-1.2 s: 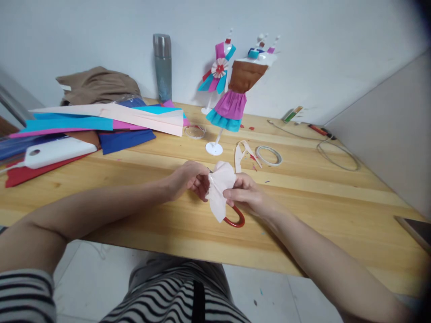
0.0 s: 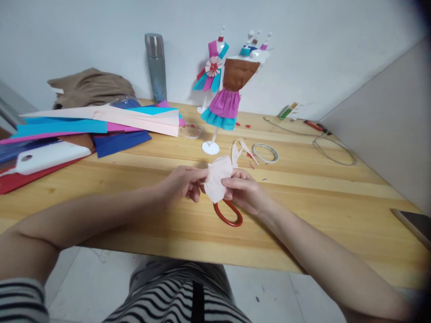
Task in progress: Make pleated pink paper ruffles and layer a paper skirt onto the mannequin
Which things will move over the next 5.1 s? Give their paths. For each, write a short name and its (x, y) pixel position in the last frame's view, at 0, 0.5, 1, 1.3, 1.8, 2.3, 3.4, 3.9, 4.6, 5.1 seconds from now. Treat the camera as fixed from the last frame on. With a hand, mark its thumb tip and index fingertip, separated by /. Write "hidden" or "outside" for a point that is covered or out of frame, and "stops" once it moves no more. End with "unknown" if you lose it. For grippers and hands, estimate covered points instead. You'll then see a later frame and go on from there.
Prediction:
pale pink pleated paper ruffle: (217, 179) (214, 180) (216, 180) (214, 174) (213, 174) (214, 174) (208, 174) (208, 173) (189, 133) (192, 141)
scissors with red and yellow handles: (226, 208) (226, 208) (226, 208) (226, 208) (226, 208) (226, 208) (226, 208) (226, 208) (222, 187) (273, 177)
left hand: (212, 171)/(206, 185) (213, 175)/(203, 181) (212, 174)/(203, 181) (208, 169)/(202, 177) (205, 169)/(204, 175) (207, 170)/(205, 175) (207, 161)/(201, 170) (211, 159)/(202, 169) (186, 123)/(178, 131) (193, 130)/(181, 141)
right hand: (222, 182)/(226, 190) (227, 173)/(226, 185) (239, 164)/(228, 182) (215, 186)/(218, 191) (213, 184)/(224, 191) (223, 178)/(223, 192) (240, 257)/(216, 240) unknown

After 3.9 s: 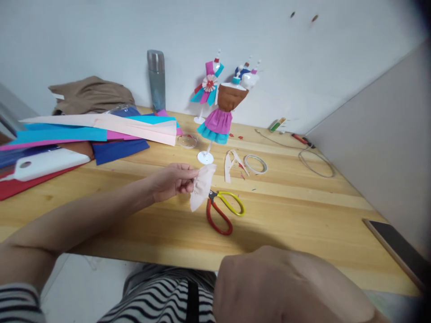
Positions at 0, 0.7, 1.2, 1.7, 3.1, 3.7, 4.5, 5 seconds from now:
pale pink pleated paper ruffle: (201, 186) (185, 150) (189, 157) (192, 169) (166, 138) (186, 218) (194, 195) (202, 189)
scissors with red and yellow handles: (221, 205) (214, 199) (259, 191) (240, 193) stops
mini mannequin with brown top and magenta-blue skirt: (220, 119) (220, 119) (220, 119) (217, 121) (187, 168) (184, 163) stops
left hand: (204, 173)/(196, 182) (183, 141)/(176, 148) (190, 148)/(178, 157) (190, 156)/(182, 166) (161, 126)/(151, 134) (180, 211)/(173, 215) (198, 183)/(196, 185) (201, 181)/(197, 188)

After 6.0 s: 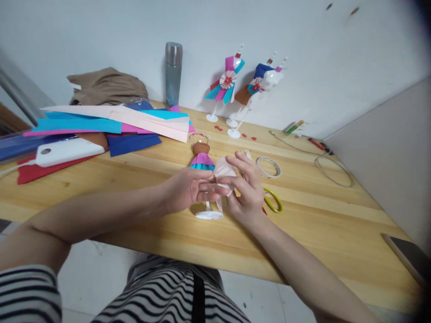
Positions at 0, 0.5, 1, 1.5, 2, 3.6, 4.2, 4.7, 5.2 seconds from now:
pale pink pleated paper ruffle: (223, 175) (223, 170) (232, 169) (212, 165) (194, 180) (186, 181) (201, 191) (184, 165) (217, 181)
left hand: (215, 174)/(223, 180) (218, 181)/(221, 198) (224, 210)/(233, 174) (208, 154)/(206, 158) (194, 174)/(194, 171) (193, 171)/(185, 172) (207, 180)/(202, 180) (201, 159)/(197, 165) (196, 170)/(199, 170)
right hand: (224, 184)/(218, 184) (241, 164)/(240, 166) (238, 161)/(244, 159) (227, 168)/(229, 164) (211, 183)/(210, 179) (213, 174)/(208, 165) (212, 159)/(215, 166) (221, 163)/(220, 165) (231, 154)/(216, 176)

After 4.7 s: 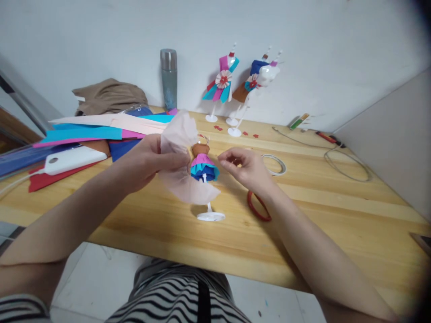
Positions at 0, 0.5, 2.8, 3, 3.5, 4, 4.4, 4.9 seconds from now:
pale pink pleated paper ruffle: (176, 166) (213, 181) (203, 201) (204, 198) (201, 194) (205, 199) (207, 189) (212, 189)
left hand: (193, 160)/(189, 165) (191, 170)/(195, 170) (208, 198)/(193, 200) (211, 191)/(197, 200) (208, 186)/(204, 202) (192, 184)/(194, 200) (196, 202)/(203, 172) (194, 193)/(201, 187)
right hand: (218, 162)/(218, 165) (226, 153)/(213, 176) (218, 176)/(219, 186) (223, 188)/(214, 177) (220, 184)/(215, 185) (223, 185)/(217, 189) (217, 186)/(219, 187) (210, 186)/(215, 191)

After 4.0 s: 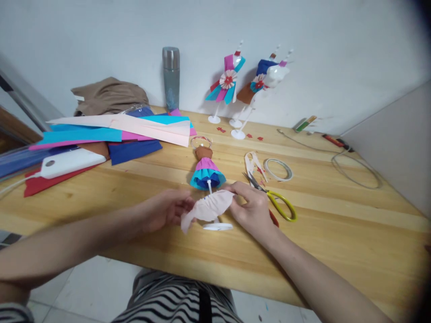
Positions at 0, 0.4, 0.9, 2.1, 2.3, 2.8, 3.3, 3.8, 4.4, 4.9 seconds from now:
pale pink pleated paper ruffle: (208, 207) (210, 196) (215, 197) (202, 181) (204, 183) (210, 185) (203, 180) (203, 185) (201, 186) (200, 192)
left hand: (195, 192)/(197, 208) (198, 210)/(206, 180) (197, 201)/(204, 194) (211, 186)/(206, 183) (206, 190)/(204, 185) (198, 182)/(199, 182) (202, 180)/(199, 183) (209, 195)/(206, 190) (206, 197)/(205, 189) (209, 190)/(205, 191)
right hand: (228, 193)/(221, 196) (220, 193)/(223, 194) (214, 195)/(219, 198) (219, 188)/(218, 187) (220, 188)/(218, 189) (222, 183)/(217, 184) (220, 185)/(220, 189) (217, 186)/(222, 189) (216, 190)/(219, 185) (221, 187)/(222, 192)

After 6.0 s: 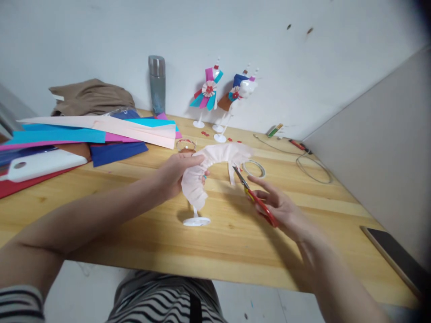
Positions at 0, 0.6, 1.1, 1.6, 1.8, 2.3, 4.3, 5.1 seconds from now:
pale pink pleated paper ruffle: (205, 161) (205, 172) (207, 174) (205, 173) (205, 173) (202, 174) (206, 173) (206, 177)
scissors with red and yellow handles: (255, 196) (244, 196) (234, 196) (233, 195) (233, 195) (232, 195) hidden (228, 200)
left hand: (208, 158)/(208, 162) (207, 166)/(205, 171) (210, 168)/(207, 175) (209, 168)/(207, 175) (210, 168)/(206, 175) (208, 166)/(205, 173) (213, 164)/(209, 173) (210, 169)/(210, 176)

